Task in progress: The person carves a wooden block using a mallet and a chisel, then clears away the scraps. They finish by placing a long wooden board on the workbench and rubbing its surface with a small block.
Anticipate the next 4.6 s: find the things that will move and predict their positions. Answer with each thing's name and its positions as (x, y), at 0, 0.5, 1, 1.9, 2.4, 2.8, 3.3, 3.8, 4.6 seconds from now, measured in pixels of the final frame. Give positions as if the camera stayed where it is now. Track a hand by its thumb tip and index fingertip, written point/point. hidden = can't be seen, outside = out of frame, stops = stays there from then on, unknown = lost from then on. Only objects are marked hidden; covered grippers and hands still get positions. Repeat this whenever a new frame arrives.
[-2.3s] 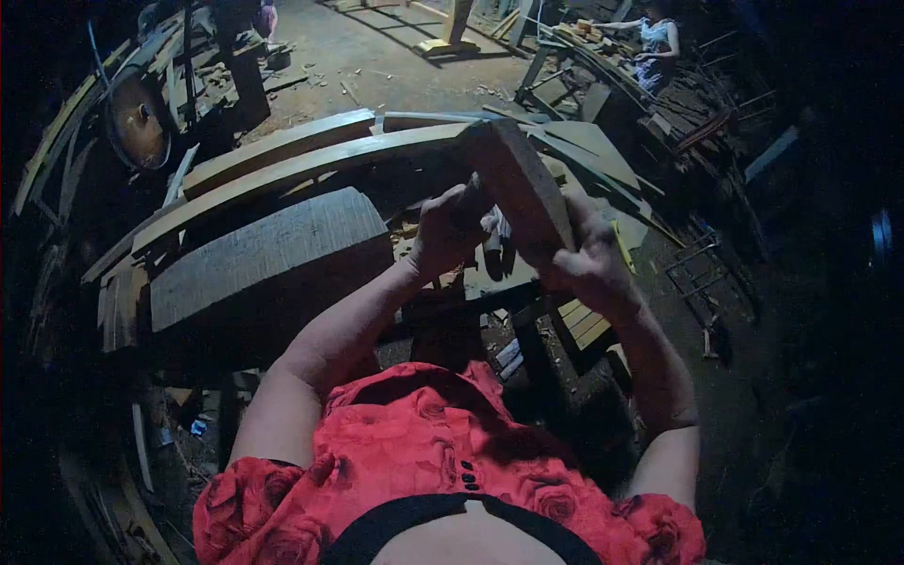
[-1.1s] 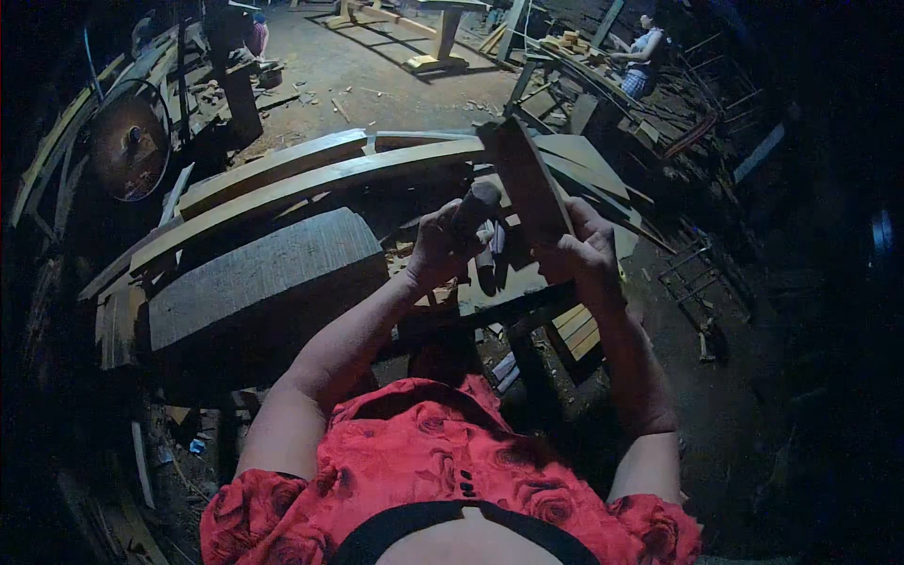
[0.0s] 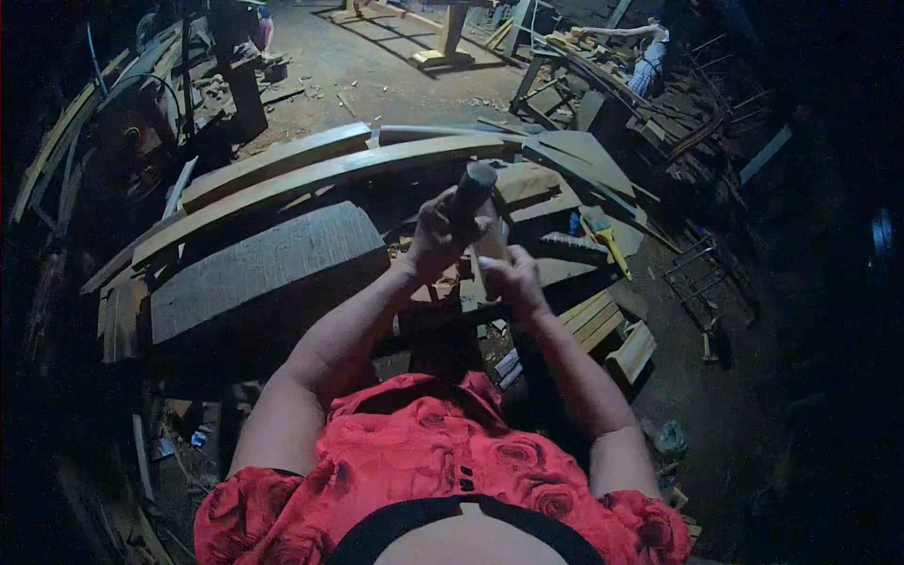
wooden-handled chisel: (468, 202) (409, 191) (407, 188) (469, 209) (466, 210) (470, 201) (373, 205) (428, 197) (439, 210)
rectangular wooden mallet: (490, 243) (465, 251) (464, 249) (513, 210) (598, 151) (549, 187) (468, 266) stops
left hand: (492, 224)/(481, 201) (439, 186)/(430, 190) (435, 185)/(431, 189) (494, 239)/(487, 215) (488, 236)/(484, 213) (493, 224)/(487, 205) (410, 186)/(401, 190) (466, 204)/(460, 198) (479, 227)/(467, 216)
right hand: (485, 258)/(491, 254) (458, 278)/(470, 271) (458, 275)/(472, 274) (514, 245)/(517, 242) (594, 210)/(585, 176) (554, 245)/(545, 229) (460, 290)/(470, 294) stops

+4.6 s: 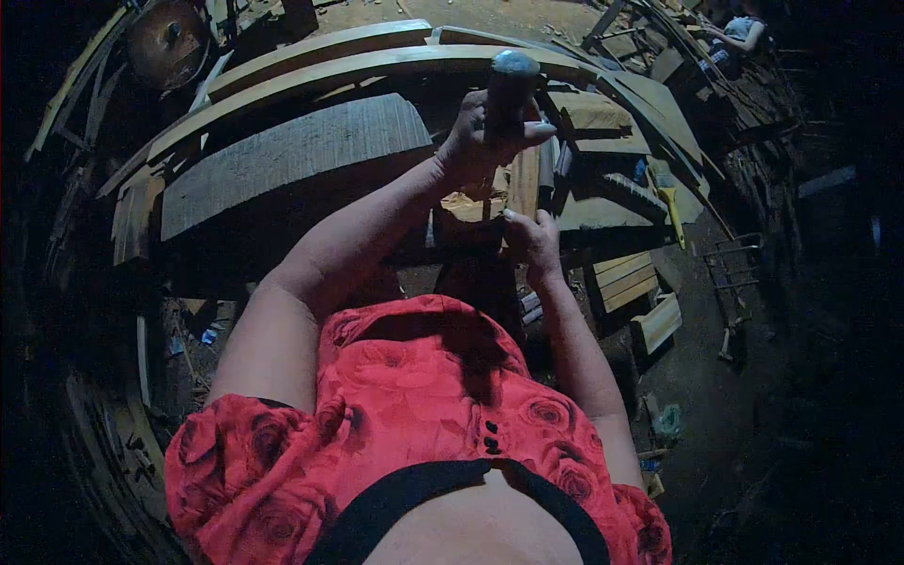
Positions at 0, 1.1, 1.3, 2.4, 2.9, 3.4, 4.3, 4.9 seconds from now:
wooden-handled chisel: (506, 110) (550, 122) (548, 121) (528, 124) (539, 125) (540, 101) (547, 99) (575, 175)
rectangular wooden mallet: (524, 184) (699, 41) (668, 69) (530, 107) stops
carved hollowed wooden block: (475, 201) (475, 201) (475, 201) (475, 201) (484, 193) (492, 187) (488, 193) (487, 199)
left hand: (551, 140)/(537, 125) (565, 153)/(570, 119) (566, 153)/(573, 123) (553, 158)/(553, 124) (564, 170)/(563, 138) (493, 225)/(491, 159) stops
right hand: (511, 212)/(518, 213) (723, 124)/(715, 90) (682, 140)/(675, 98) (536, 142)/(552, 139) (542, 76)/(547, 33) (516, 54)/(529, 27) (560, 24)/(569, 19) (649, 132)/(645, 132)

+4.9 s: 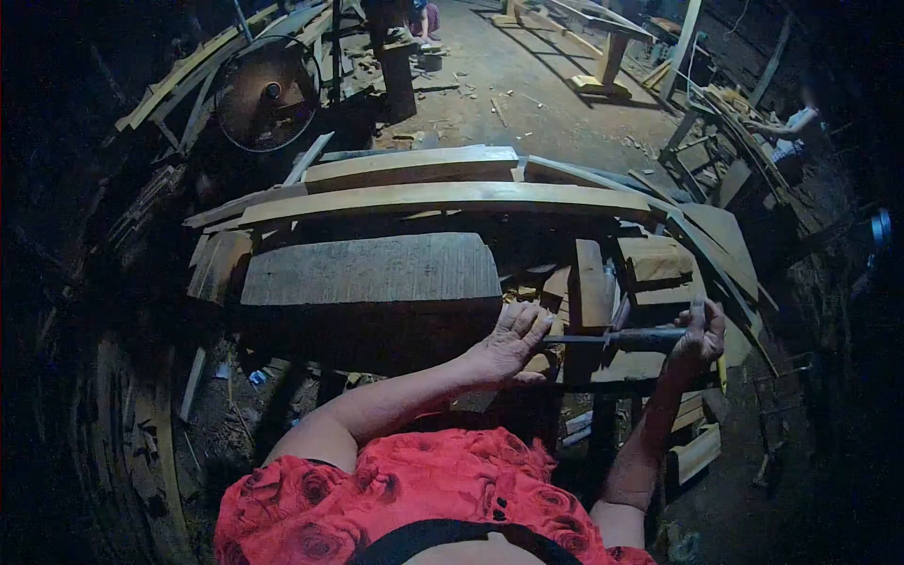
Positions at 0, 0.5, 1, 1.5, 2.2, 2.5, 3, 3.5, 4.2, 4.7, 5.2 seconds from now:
wooden-handled chisel: (624, 339) (607, 361) (601, 360) (600, 357) (634, 376) (650, 340) (619, 309) (620, 312) stops
carved hollowed wooden block: (541, 353) (544, 352) (545, 351) (543, 345) (544, 346) (545, 346) (539, 348) (332, 343) (218, 367) (369, 311) (541, 346)
left hand: (539, 378)/(550, 318) (541, 378)/(553, 316) (542, 377)/(552, 315) (542, 376)/(548, 321) (540, 378)/(545, 332) (534, 377)/(543, 338) (521, 381)/(535, 348) (320, 386)/(311, 355) (197, 378)/(215, 363) (368, 348)/(350, 313) (531, 375)/(532, 321)
right hand: (699, 300)/(696, 298) (673, 350)/(665, 343) (662, 348)/(655, 349) (656, 345)/(652, 346) (667, 387)/(659, 380) (664, 377)/(645, 373) (628, 349)/(619, 350) (629, 349)/(618, 348) (631, 348)/(619, 352) (624, 348)/(616, 349) (620, 348)/(616, 348)

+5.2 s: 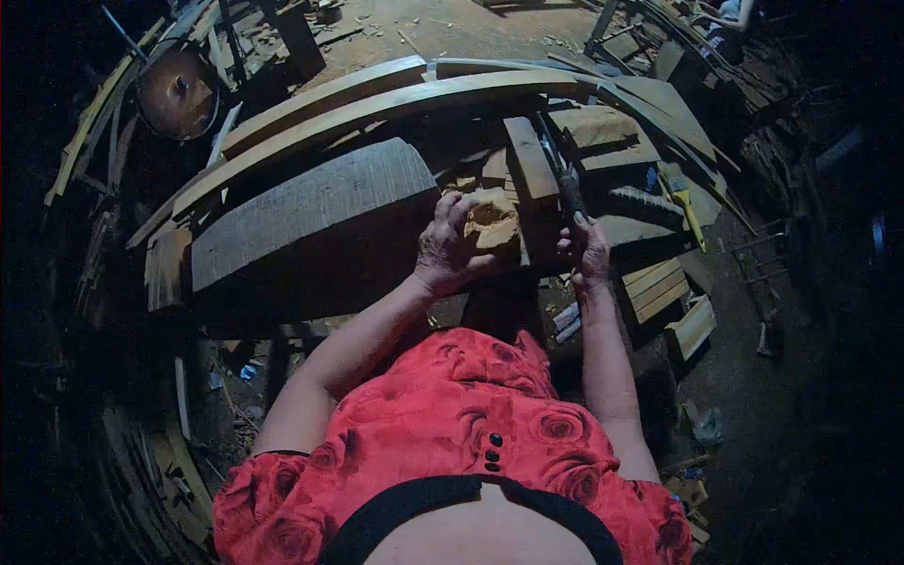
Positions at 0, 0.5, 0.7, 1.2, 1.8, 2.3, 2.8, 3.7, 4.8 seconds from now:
wooden-handled chisel: (568, 184) (607, 139) (604, 127) (487, 193) (469, 180) (446, 160) (434, 142) (499, 138) (510, 148)
rectangular wooden mallet: (530, 158) (530, 158) (530, 158) (530, 158) (530, 158) (530, 158) (527, 169) (688, 73) (709, 20)
carved hollowed wooden block: (492, 223) (479, 225) (474, 226) (473, 225) (474, 225) (482, 232) stops
left hand: (492, 260)/(475, 200) (479, 262)/(455, 201) (480, 262)/(452, 200) (484, 260)/(440, 193) (487, 263)/(444, 195) (480, 182)/(439, 122) (479, 139)/(468, 126) (530, 157)/(524, 130) (534, 174)/(531, 141)
right hand: (580, 214)/(576, 217) (650, 186)/(660, 165) (685, 163)/(697, 135) (524, 157)/(537, 131) (467, 128)/(491, 122) (409, 102)/(443, 87) (511, 182)/(541, 149) (699, 125)/(684, 102) (634, 114)/(631, 57)

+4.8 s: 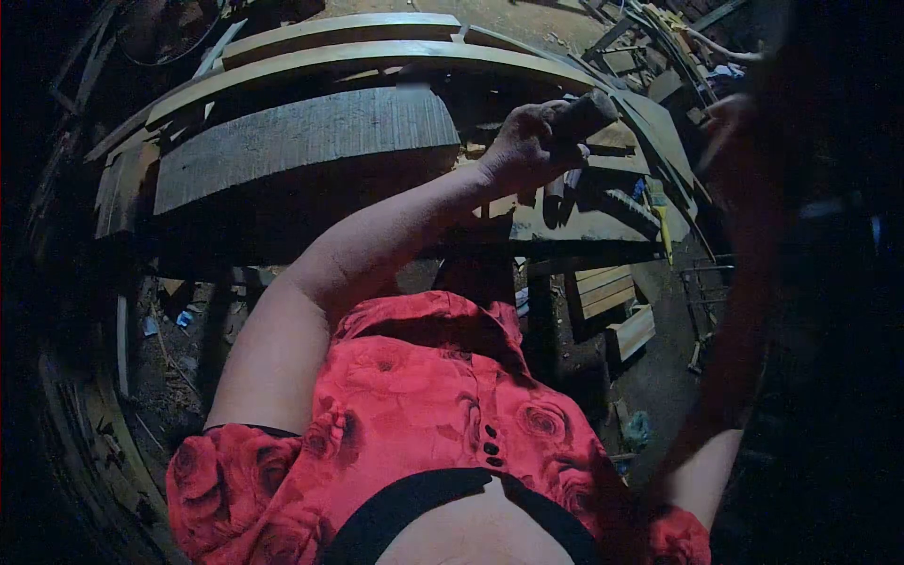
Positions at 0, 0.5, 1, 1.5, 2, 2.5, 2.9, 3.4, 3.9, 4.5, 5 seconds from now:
wooden-handled chisel: (569, 127) (437, 103) (484, 93) (523, 126) (536, 124) (539, 128) (547, 125) (485, 109) (532, 155) (628, 185) (624, 197)
rectangular wooden mallet: (770, 99) (544, 176) (536, 191) (543, 194) (696, 104) (736, 69) (733, 83) (569, 142) (556, 139) stops
carved hollowed wooden block: (494, 203) (494, 203) (494, 203) (494, 203) (494, 203) (494, 203) (494, 203) (494, 203) (490, 191) (486, 178) (500, 183)
left hand: (588, 158)/(588, 128) (490, 95)/(479, 89) (535, 111)/(516, 104) (556, 139)/(547, 121) (562, 132)/(557, 113) (560, 135)/(549, 109) (571, 136)/(567, 115) (530, 123)/(509, 110) (559, 172)/(558, 149) (489, 228)/(490, 177) (478, 212)/(481, 180)
right hand: (691, 139)/(695, 94) (532, 204)/(537, 198) (516, 215)/(522, 212) (520, 216)/(529, 212) (667, 157)/(680, 110) (680, 138)/(733, 84) (676, 133)/(702, 90) (564, 157)/(577, 155) (605, 137)/(620, 80) (598, 156)/(631, 136) (556, 229)/(588, 200)

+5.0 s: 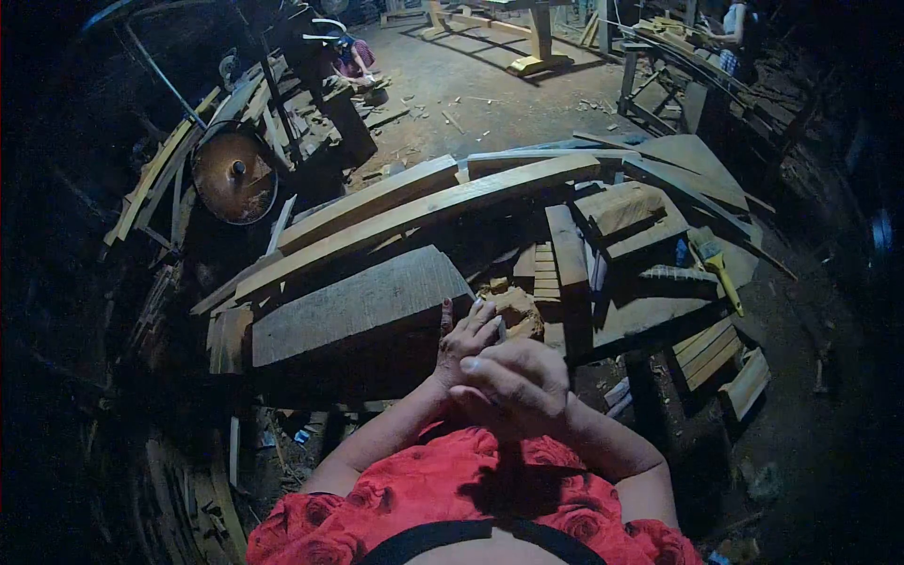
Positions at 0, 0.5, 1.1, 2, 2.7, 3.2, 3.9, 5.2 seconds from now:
wooden-handled chisel: (526, 345) (529, 356) (622, 342) (604, 319) (589, 320) (589, 314) (590, 331) (493, 318)
carved hollowed wooden block: (514, 315) (506, 315) (505, 324) (505, 320) (302, 380) (267, 379) (500, 326) (480, 336)
left hand: (500, 347)/(496, 318) (498, 362)/(495, 319) (502, 363)/(504, 322) (505, 366)/(501, 329) (277, 404)/(301, 378) (241, 401)/(262, 372) (507, 361)/(496, 320) (508, 362)/(482, 302)
right hand: (463, 391)/(471, 367) (501, 349)/(511, 328) (687, 303)/(710, 286) (615, 266)/(630, 251) (611, 260)/(620, 245) (599, 252)/(611, 238) (622, 285)/(635, 268) (524, 241)/(524, 242)

